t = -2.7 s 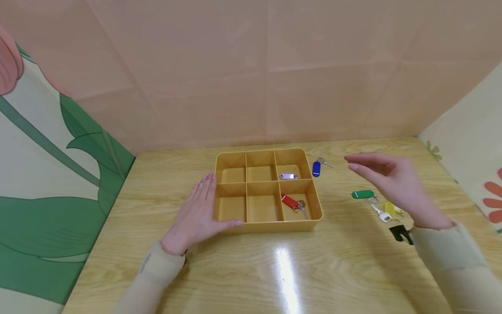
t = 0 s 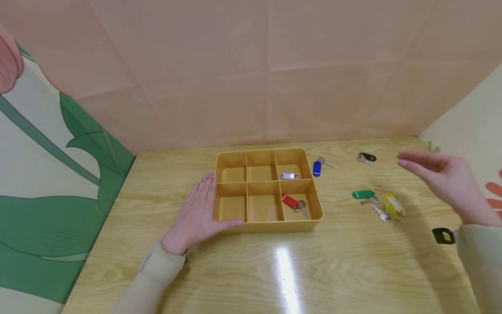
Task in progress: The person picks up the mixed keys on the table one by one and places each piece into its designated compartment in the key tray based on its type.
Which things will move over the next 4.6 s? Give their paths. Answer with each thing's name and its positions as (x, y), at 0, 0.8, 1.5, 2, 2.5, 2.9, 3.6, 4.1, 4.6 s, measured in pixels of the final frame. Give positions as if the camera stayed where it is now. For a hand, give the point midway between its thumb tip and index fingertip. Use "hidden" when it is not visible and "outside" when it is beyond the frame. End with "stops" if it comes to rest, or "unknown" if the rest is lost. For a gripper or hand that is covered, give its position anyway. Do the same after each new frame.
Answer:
right hand: (411, 161) (414, 174) (412, 183) (406, 191) (401, 195) (398, 196) (399, 198) (404, 196) (407, 188)

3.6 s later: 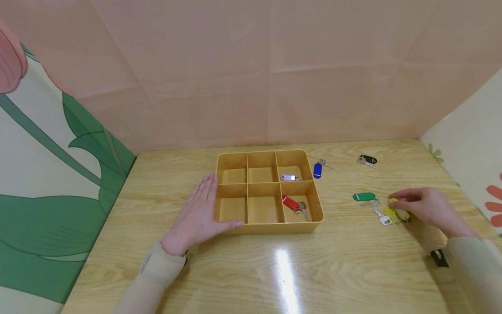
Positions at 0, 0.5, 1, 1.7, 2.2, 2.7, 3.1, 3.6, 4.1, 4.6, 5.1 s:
key with yellow tag: (400, 210) (400, 208) (401, 201) (399, 194) (398, 189) (395, 187) (393, 185) (390, 183) (388, 180) (385, 178) (380, 176)
right hand: (400, 201) (405, 198) (408, 191) (408, 185) (408, 182) (408, 178) (406, 176) (403, 173) (403, 171) (399, 169) (393, 168)

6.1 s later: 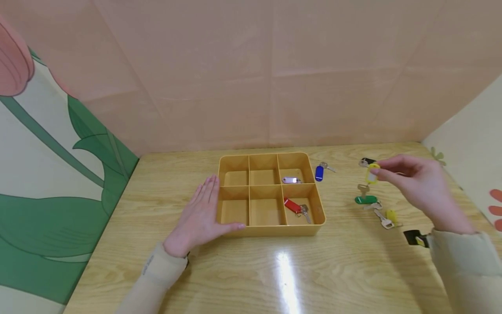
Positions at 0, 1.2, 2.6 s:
key with yellow tag: (371, 176) (356, 169) (341, 158)
right hand: (386, 170) (371, 162) (356, 151)

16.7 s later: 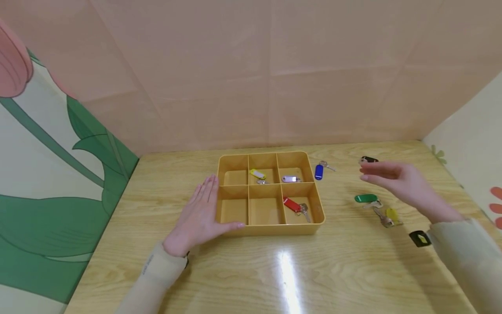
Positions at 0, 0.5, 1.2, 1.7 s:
right hand: (373, 171) (381, 175) (395, 182) (400, 187)

